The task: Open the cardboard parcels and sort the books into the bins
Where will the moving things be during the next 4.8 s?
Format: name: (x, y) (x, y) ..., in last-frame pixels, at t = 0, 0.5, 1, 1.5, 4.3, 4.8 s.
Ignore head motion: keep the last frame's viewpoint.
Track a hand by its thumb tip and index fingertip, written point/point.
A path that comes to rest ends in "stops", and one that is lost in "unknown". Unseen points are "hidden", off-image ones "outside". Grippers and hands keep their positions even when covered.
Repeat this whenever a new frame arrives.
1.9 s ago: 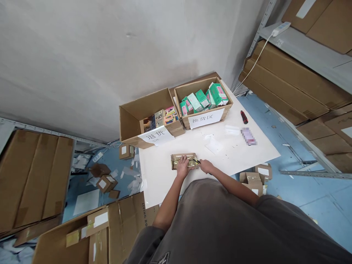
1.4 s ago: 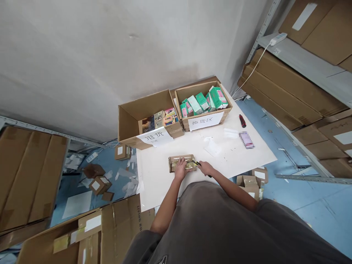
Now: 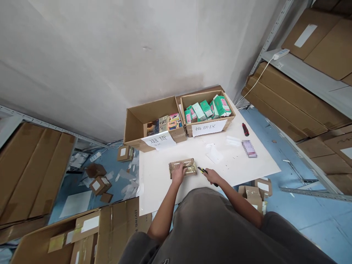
taped brown cardboard parcel: (183, 168) (183, 168) (183, 169) (183, 167) (177, 170) (176, 170)
yellow and black utility knife: (206, 173) (201, 169) (200, 164) (216, 169) (216, 164) (216, 164)
right hand: (203, 173)/(205, 175) (199, 170)/(201, 169) (201, 166)/(202, 163) (216, 166)/(216, 169) (171, 175)/(169, 167) (169, 176)/(169, 171)

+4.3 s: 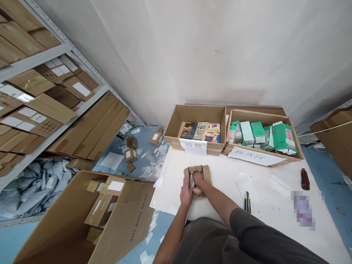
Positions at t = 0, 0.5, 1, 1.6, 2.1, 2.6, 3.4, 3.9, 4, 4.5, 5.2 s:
taped brown cardboard parcel: (197, 181) (197, 182) (186, 176) (179, 175) stops
small peach-colored book: hidden hidden (207, 181) (220, 186) (220, 185) (211, 187) (220, 190) (221, 190) (220, 191) (221, 189) (226, 156)
translucent plastic wrapper: (192, 180) (192, 181) (204, 174) (218, 182) (219, 183) (206, 182) (204, 183) (200, 181) stops
right hand: (190, 183)/(191, 174) (189, 184)/(190, 179) (206, 177)/(205, 171) (220, 192)/(223, 180) (234, 201)/(235, 191) (223, 197)/(224, 185) (231, 209)/(233, 196) (226, 207)/(223, 191) (226, 208)/(222, 191) (225, 199)/(223, 186) (231, 172)/(233, 161)

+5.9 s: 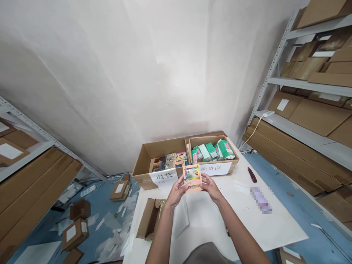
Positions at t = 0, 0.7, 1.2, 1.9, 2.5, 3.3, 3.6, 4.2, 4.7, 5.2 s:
taped brown cardboard parcel: (151, 219) (151, 219) (151, 219) (151, 219) (151, 219) (162, 219) (163, 220) (165, 220) (167, 218) (182, 209)
small peach-colored book: (193, 177) (191, 177) (185, 172) (179, 159) stops
translucent plastic wrapper: (182, 217) (182, 217) (182, 217) (182, 217) (195, 211) (147, 219) (158, 226) (162, 224) (168, 222) (182, 214)
left hand: (188, 184)/(186, 172) (186, 184)/(182, 171) (179, 175)/(175, 166) (179, 181)/(176, 176) unknown
right hand: (199, 184)/(199, 173) (197, 182)/(197, 174) (189, 174)/(189, 168) (198, 181)/(198, 178) (202, 210)/(203, 211) (152, 214)/(151, 211) (165, 223)/(164, 221) (162, 231)/(163, 215) (166, 246)/(168, 237) (185, 233)/(184, 230)

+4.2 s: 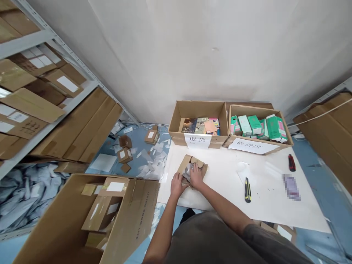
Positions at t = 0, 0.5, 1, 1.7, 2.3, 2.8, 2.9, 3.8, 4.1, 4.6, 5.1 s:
taped brown cardboard parcel: (191, 172) (193, 171) (211, 171) outside outside hidden hidden hidden hidden hidden hidden
translucent plastic wrapper: (188, 173) (192, 173) (208, 173) outside hidden hidden hidden hidden hidden hidden hidden
cardboard parcel with white label: hidden hidden hidden hidden hidden hidden hidden (115, 241) (115, 241) (119, 240) (121, 230)
left hand: (187, 185)/(184, 179) (182, 181)/(184, 180) (197, 185)/(199, 183) outside (261, 240)/(266, 230) (162, 249)/(158, 235) outside/(121, 256) outside outside (125, 240)/(114, 251) (128, 231)/(112, 233)
right hand: (189, 179)/(190, 168) (191, 188)/(192, 183) (211, 188)/(210, 186) outside outside (200, 237)/(196, 223) (164, 247)/(158, 234) (96, 243)/(77, 243) (94, 244)/(74, 250) (119, 238)/(107, 251) (126, 219)/(112, 231)

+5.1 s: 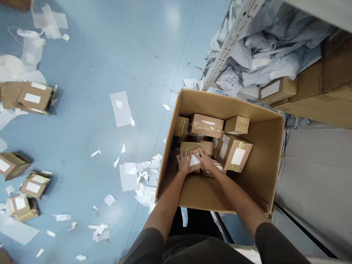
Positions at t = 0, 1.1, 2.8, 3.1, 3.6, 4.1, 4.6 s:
cardboard parcel with white label: (191, 161) outside outside outside outside outside outside
left hand: (191, 173)/(191, 152) outside outside outside outside outside outside
right hand: (202, 168)/(193, 153) outside outside outside outside outside outside

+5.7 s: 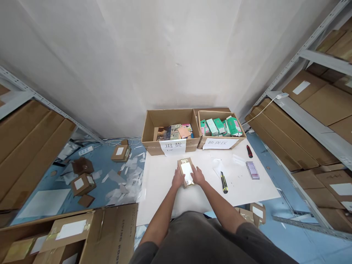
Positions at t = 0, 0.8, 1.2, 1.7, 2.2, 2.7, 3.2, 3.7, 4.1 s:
yellow and black utility knife: (224, 183) (223, 178) (218, 172) (189, 165) (189, 164) (195, 179) (198, 186) (210, 173) (207, 167)
cardboard parcel with white label: (187, 172) (186, 171) (188, 171) (189, 172) (189, 171) (190, 171) (192, 171) (194, 173) (192, 172)
right hand: (192, 173)/(192, 164) (223, 182)/(224, 177) (217, 174)/(218, 172) (191, 168)/(188, 160) (190, 171)/(187, 163) (195, 186)/(194, 177) (201, 196)/(197, 185) (205, 175)/(213, 168) (201, 172)/(208, 164)

